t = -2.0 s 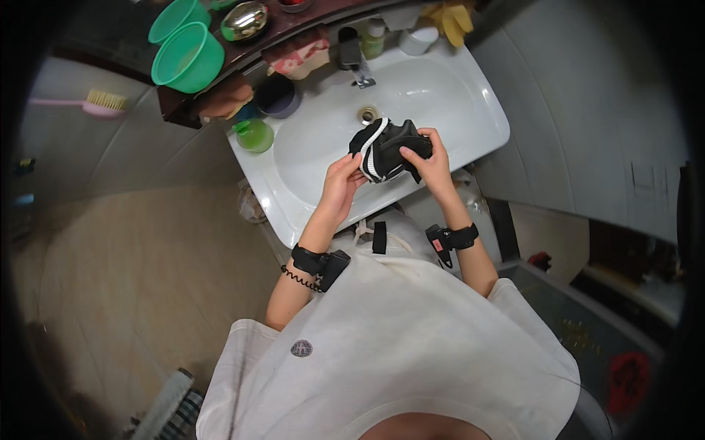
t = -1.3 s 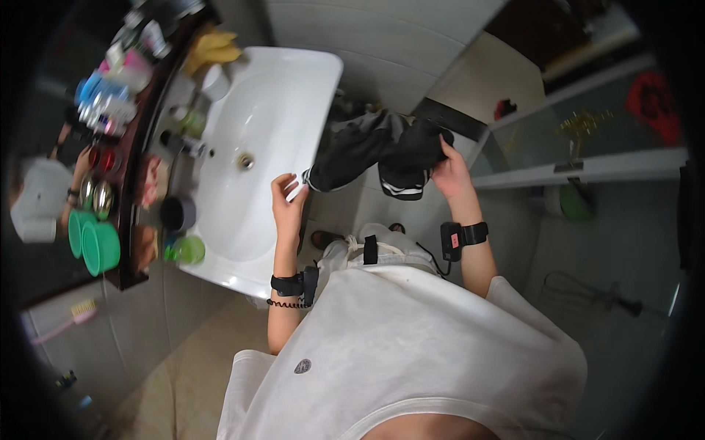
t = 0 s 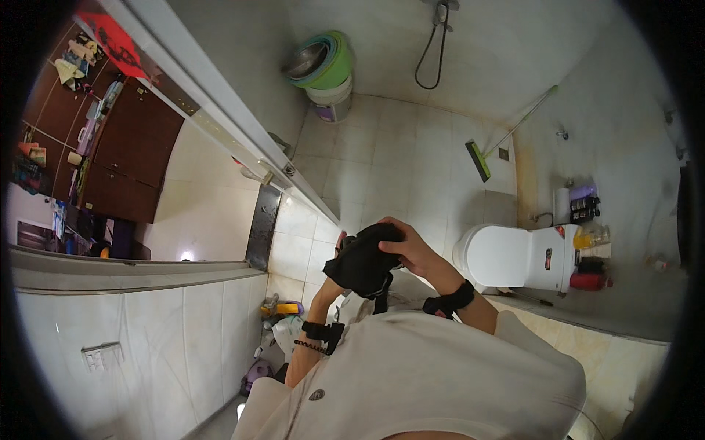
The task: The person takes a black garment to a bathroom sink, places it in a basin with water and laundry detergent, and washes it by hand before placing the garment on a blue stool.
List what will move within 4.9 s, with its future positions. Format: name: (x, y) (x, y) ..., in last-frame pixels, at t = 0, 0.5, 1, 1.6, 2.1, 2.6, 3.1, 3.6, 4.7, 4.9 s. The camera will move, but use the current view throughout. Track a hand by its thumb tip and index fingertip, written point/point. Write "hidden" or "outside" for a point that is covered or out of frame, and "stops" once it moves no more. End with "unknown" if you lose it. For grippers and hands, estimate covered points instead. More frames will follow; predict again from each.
black socks with white stripes: (363, 262) (357, 224) (331, 224) (349, 179) (404, 163) (410, 133) (396, 131) (399, 133) (370, 151) (377, 171)
translucent yellow-green plastic basin: (326, 66) (326, 66) (326, 66) (326, 66) (326, 66) (326, 66) (347, 65) (356, 73) (344, 58) (338, 69)
nested blue and steel basins: (310, 58) (310, 58) (310, 58) (310, 58) (310, 58) (324, 60) (325, 61) (320, 56) (316, 47) (315, 48)
left hand: (368, 272)/(347, 234) (350, 231)/(343, 224) (333, 188)/(329, 197) (342, 129)/(327, 141) (395, 115)/(385, 127) (389, 88)/(366, 94) (379, 72)/(362, 69) (375, 74)/(374, 76) (362, 56)/(357, 55) (363, 70)/(355, 69)
right hand: (377, 248)/(376, 232) (434, 184)/(441, 172) (452, 114)/(451, 112) (386, 64)/(382, 58) (376, 77)/(356, 70) (363, 71)/(350, 70) (359, 63)/(338, 60) (343, 53)/(331, 52) (328, 32)/(318, 29) (329, 34)/(318, 31)

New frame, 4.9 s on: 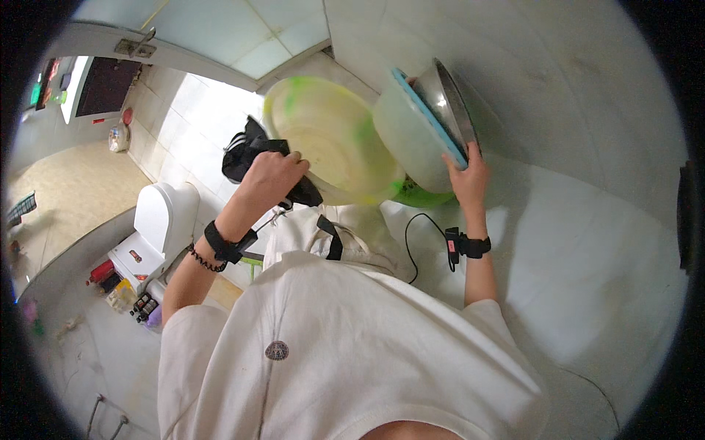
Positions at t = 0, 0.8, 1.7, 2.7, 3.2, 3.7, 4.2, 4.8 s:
black socks with white stripes: (256, 157) (256, 218) (205, 197) (245, 33) stops
translucent yellow-green plastic basin: (331, 141) (219, 184) (190, 127) (152, 41) outside outside outside outside
nested blue and steel basins: (430, 125) (423, 152) hidden hidden hidden hidden hidden hidden
left hand: (292, 178)/(299, 166) (216, 229)/(211, 208) (131, 217)/(117, 202) (116, 81)/(116, 82) (163, 10)/(174, 11) outside outside outside
right hand: (444, 158)/(463, 144) (416, 189)/(429, 172) (216, 125)/(224, 106) (158, 47)/(173, 22) outside outside outside outside

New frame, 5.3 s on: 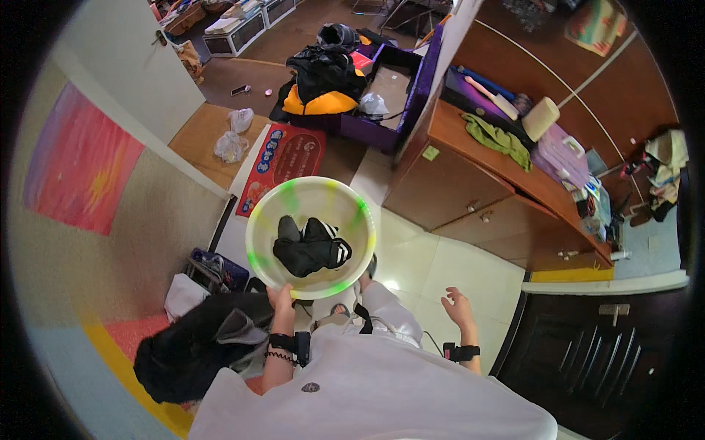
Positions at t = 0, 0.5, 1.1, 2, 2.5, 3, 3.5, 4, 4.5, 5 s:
black socks with white stripes: hidden (371, 118) (371, 118) (353, 107) (383, 93) (373, 105) (336, 97) (330, 92) (324, 85) (334, 92)
translucent yellow-green plastic basin: (310, 238) (281, 186) (285, 121) (286, 111) (301, 87) (323, 94) (318, 59) (318, 59) (318, 59) (316, 72)
left hand: (290, 286)/(275, 278) (267, 232)/(254, 228) (259, 143)/(251, 143) (273, 117)/(260, 123) (271, 102)/(264, 99) (294, 99)/(289, 102) (324, 62)/(324, 64) (310, 62)/(315, 63) (314, 51)/(315, 55) (315, 49)/(315, 51)
right hand: (442, 300)/(448, 290) (385, 162)/(387, 156) (378, 123)/(381, 123) (361, 85)/(365, 79) (388, 66)/(389, 66) (368, 73)/(371, 71) (339, 73)/(342, 73) (345, 68)/(346, 66) (340, 60)/(337, 53) (346, 71)/(347, 66)

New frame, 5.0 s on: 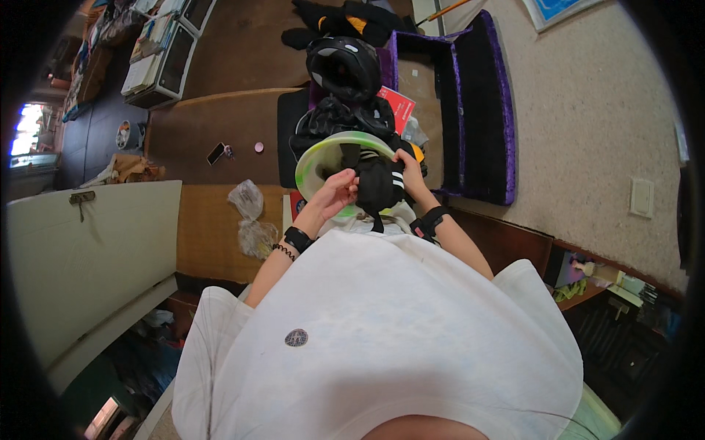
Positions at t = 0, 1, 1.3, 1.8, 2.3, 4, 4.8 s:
black socks with white stripes: (379, 183) (364, 189) (367, 191) (386, 193) (391, 171) (453, 301) (445, 357)
translucent yellow-green plastic basin: (348, 174) (343, 175) (344, 176) (356, 177) (372, 153) (453, 291) (420, 339)
left hand: (350, 172)/(352, 174) (337, 189)/(348, 182) (340, 189)/(343, 186) (319, 174)/(311, 171) (320, 182)/(319, 185) (424, 275)/(417, 272) (427, 313)/(422, 300)
right hand: (400, 171)/(398, 161) (391, 176)/(393, 170) (395, 185)/(396, 174) (411, 195)/(413, 189) (431, 191)/(427, 175) (433, 310)/(444, 307) (432, 361)/(446, 352)

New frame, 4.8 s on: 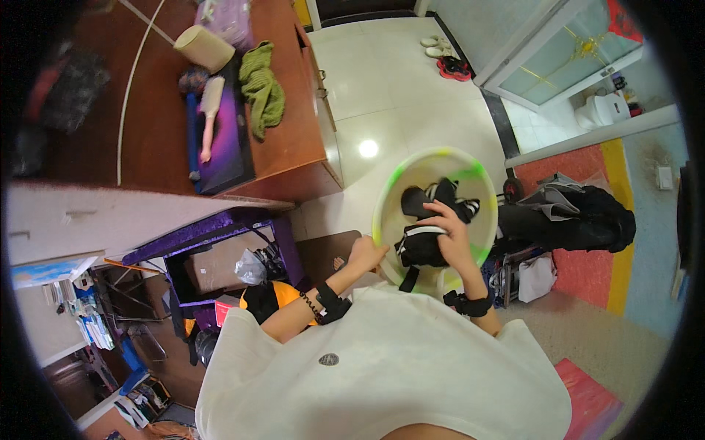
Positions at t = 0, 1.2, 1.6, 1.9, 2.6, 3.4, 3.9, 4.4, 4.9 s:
black socks with white stripes: (423, 244) (465, 147) (478, 153) (499, 137) (641, 200) stops
translucent yellow-green plastic basin: (435, 218) (491, 100) (521, 108) (538, 98) (589, 120) (629, 164) (637, 190) (631, 210) (632, 211)
left hand: (388, 243)/(376, 249) (460, 80)/(456, 87) (502, 74)/(496, 78) (525, 65)/(519, 69) (581, 84)/(578, 85) (627, 134)/(625, 134) (642, 164)/(639, 163) (642, 185)/(639, 184) (644, 193)/(637, 187)
right hand: (446, 232)/(428, 216) (524, 106)/(523, 106) (540, 115)/(544, 118) (567, 100)/(571, 98) (602, 115)/(606, 121) (634, 172)/(635, 186) (640, 197)/(637, 210) (637, 211)/(633, 223) (650, 228)/(652, 239)

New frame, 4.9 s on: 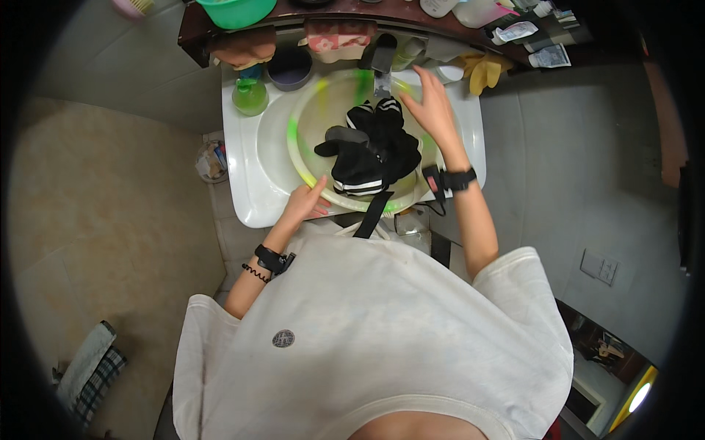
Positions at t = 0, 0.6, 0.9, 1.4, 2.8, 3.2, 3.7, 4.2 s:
black socks with white stripes: (367, 164) (367, 164) (370, 162) (367, 139) (377, 171) (371, 171) (377, 169) (377, 169)
left hand: (327, 178)/(327, 194) (333, 176)/(329, 153) (350, 178)/(355, 160) (335, 104)/(325, 101) (391, 218)/(394, 206) (366, 184)/(360, 173) (350, 174)/(348, 161) (345, 175)/(342, 163)
right hand: (405, 96)/(418, 71) (390, 67)/(396, 42) (428, 141)/(432, 122) (427, 206)/(428, 202) (403, 167)/(396, 149) (396, 172)/(391, 162) (407, 177)/(408, 160) (416, 173)/(435, 153)

